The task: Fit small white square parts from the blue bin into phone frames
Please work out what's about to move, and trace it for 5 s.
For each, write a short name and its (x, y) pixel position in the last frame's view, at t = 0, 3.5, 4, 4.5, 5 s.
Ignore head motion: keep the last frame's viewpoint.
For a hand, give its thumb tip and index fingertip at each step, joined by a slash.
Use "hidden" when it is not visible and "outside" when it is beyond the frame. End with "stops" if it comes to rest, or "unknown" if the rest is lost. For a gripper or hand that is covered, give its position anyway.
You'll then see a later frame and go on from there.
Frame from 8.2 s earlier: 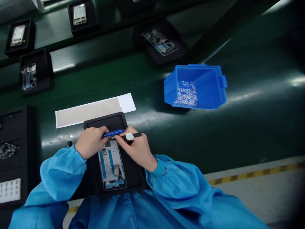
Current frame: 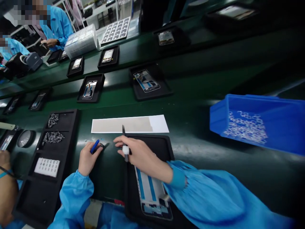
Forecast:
blue pen-shaped tool: (95, 146) (115, 160) (115, 157) (115, 155) (114, 152)
black tweezers with white wrap: (125, 146) (178, 164) (175, 160) (201, 166) (299, 132)
left hand: (101, 146)/(100, 146) (130, 156)/(120, 156) unknown
right hand: (121, 150)/(114, 143) (154, 157)/(158, 145) (154, 163)/(155, 141) (183, 160)/(187, 147) (256, 122)/(272, 115)

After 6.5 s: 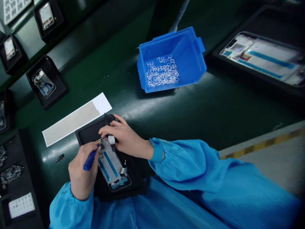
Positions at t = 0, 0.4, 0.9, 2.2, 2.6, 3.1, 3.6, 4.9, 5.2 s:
blue pen-shaped tool: (91, 158) (63, 157) (104, 154) (98, 160) (97, 159) (69, 130) (38, 100) (83, 195) (88, 194)
black tweezers with white wrap: (110, 135) (111, 136) (112, 137) (111, 141) (111, 142) (121, 131) (142, 125) (126, 119) (115, 132)
black tray: (111, 159) (111, 159) (111, 159) (111, 159) (111, 159) (89, 131) (59, 90) (10, 92) (10, 92)
phone frame with blue strips: (112, 164) (112, 164) (112, 164) (112, 164) (112, 164) (90, 129) (64, 87) (38, 85) (38, 85)
black tray: (46, 82) (46, 82) (46, 82) (46, 82) (46, 82) (46, 82) (46, 82) (105, 170) (103, 178)
phone frame with blue strips: (44, 83) (44, 83) (44, 83) (44, 83) (44, 83) (44, 83) (44, 83) (95, 143) (93, 154)
left hand: (98, 149)/(97, 147) (80, 149)/(75, 149) (92, 152)/(98, 142) (88, 156)/(94, 149) (89, 155)/(93, 149) unknown
right hand: (114, 137)/(100, 137) (111, 138)/(99, 136) (110, 137)/(100, 138) (98, 143)/(106, 144) (98, 145)/(105, 146) (107, 133)/(107, 134) (129, 116)/(119, 107) (115, 115)/(113, 105) (103, 130)/(101, 119)

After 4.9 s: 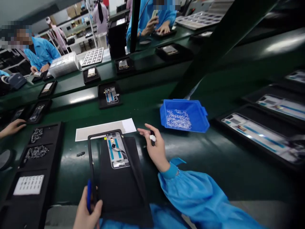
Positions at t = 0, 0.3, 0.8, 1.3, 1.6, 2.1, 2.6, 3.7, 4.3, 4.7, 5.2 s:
blue pen-shaped tool: (89, 195) (101, 190) (127, 180) (133, 188) (120, 191) (79, 156) (84, 160) (73, 171) (77, 157) (79, 167) (94, 151)
black tweezers with white wrap: (152, 137) (140, 144) (131, 140) (123, 134) (126, 137) (106, 150) (96, 152) (113, 156) (119, 150) (120, 150) (146, 145)
phone frame with blue strips: (117, 150) (120, 154) (121, 154) (123, 162) (128, 183) stops
left hand: (97, 196)/(91, 184) (100, 185)/(101, 175) (118, 176)/(122, 172) (122, 186)/(125, 179) (118, 192)/(120, 184) (84, 155)/(83, 154) (87, 158)/(88, 155) (76, 167)/(91, 170) (87, 152)/(88, 153) (94, 156)/(93, 157) (101, 150)/(96, 148)
right hand: (145, 131)/(144, 125) (132, 140)/(132, 132) (128, 140)/(125, 127) (122, 136)/(116, 125) (122, 136)/(118, 128) (101, 153)/(95, 145) (89, 157)/(86, 148) (100, 165)/(100, 152) (106, 153)/(108, 144) (108, 151)/(109, 142) (135, 141)/(136, 134)

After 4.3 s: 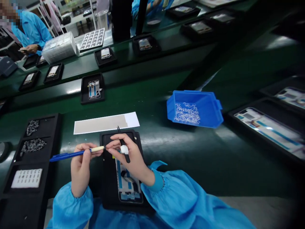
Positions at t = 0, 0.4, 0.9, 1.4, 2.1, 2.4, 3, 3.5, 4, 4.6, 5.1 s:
blue pen-shaped tool: (76, 154) (79, 165) (96, 147) (98, 153) (116, 153) (119, 152) (120, 150) (122, 146) (124, 149) (116, 140) (129, 160)
black tweezers with white wrap: (123, 147) (125, 147) (155, 142) (202, 113) (173, 122) (165, 138) (140, 145) (140, 146) (140, 146) (139, 146) (162, 142)
blue bin of white square parts: (194, 109) (194, 109) (194, 109) (196, 104) (199, 112) stops
left hand: (88, 148)/(89, 149) (95, 153)/(94, 154) (104, 146)/(97, 143) (112, 149)/(107, 150) (126, 150)/(124, 148) (128, 148)/(127, 149) (130, 147)/(129, 147) (131, 147)/(130, 145) (134, 147)/(132, 146) (126, 143)/(123, 140) (120, 155)/(125, 149)
right hand: (109, 149)/(111, 139) (111, 147)/(113, 138) (142, 137)/(144, 129) (186, 112)/(193, 104) (166, 119)/(163, 113) (156, 129)/(153, 128) (137, 149)/(132, 141) (138, 148)/(132, 142) (137, 148)/(132, 142) (139, 148)/(131, 141) (152, 137)/(142, 132)

